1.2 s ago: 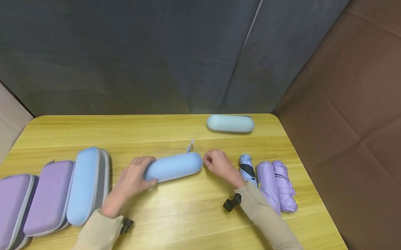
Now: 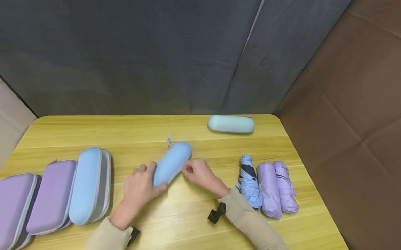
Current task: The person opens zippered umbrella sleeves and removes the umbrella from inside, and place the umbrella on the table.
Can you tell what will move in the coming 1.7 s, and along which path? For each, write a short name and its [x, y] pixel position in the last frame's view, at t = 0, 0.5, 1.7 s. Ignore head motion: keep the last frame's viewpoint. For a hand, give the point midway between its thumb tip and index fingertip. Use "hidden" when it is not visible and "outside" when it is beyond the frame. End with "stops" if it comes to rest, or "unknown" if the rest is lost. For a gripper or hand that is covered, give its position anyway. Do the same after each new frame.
light blue capsule-shaped zippered case: [172, 165] [166, 170] [168, 174]
left hand: [153, 174] [154, 168] [152, 159]

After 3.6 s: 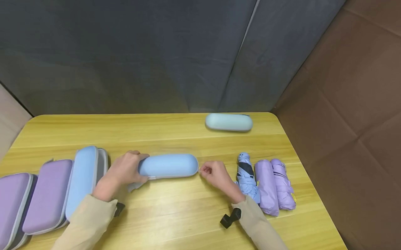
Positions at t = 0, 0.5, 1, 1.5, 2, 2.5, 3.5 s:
left hand: [141, 166] [141, 166] [140, 166] [141, 166] [139, 166] [132, 165] [160, 138]
right hand: [192, 171] [191, 171] [187, 174] [161, 178] [163, 170] [181, 161] [179, 180]

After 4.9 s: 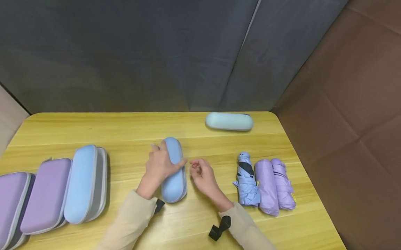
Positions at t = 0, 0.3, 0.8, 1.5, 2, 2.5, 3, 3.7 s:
light blue capsule-shaped zippered case: [174, 170] [172, 170] [166, 170] [163, 170] [162, 171] [159, 170] [158, 169] [124, 169]
folded umbrella in plain blue cover: hidden [181, 171] [176, 170] [175, 171] [176, 171] [179, 170] [180, 176] [210, 173]
left hand: [166, 150] [162, 152] [151, 152] [147, 157] [150, 159] [151, 156] [147, 154] [112, 155]
right hand: [182, 166] [177, 164] [168, 158] [163, 161] [164, 160] [169, 154] [168, 161] [200, 157]

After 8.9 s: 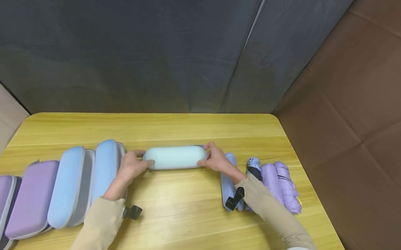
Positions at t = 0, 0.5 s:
left hand: [140, 156] [151, 156]

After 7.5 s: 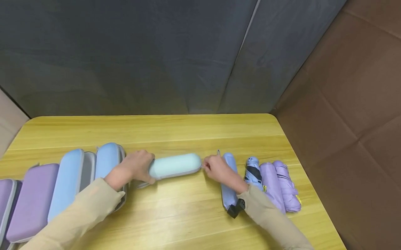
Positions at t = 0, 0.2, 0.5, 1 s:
right hand: [196, 167] [193, 170] [183, 175] [162, 182]

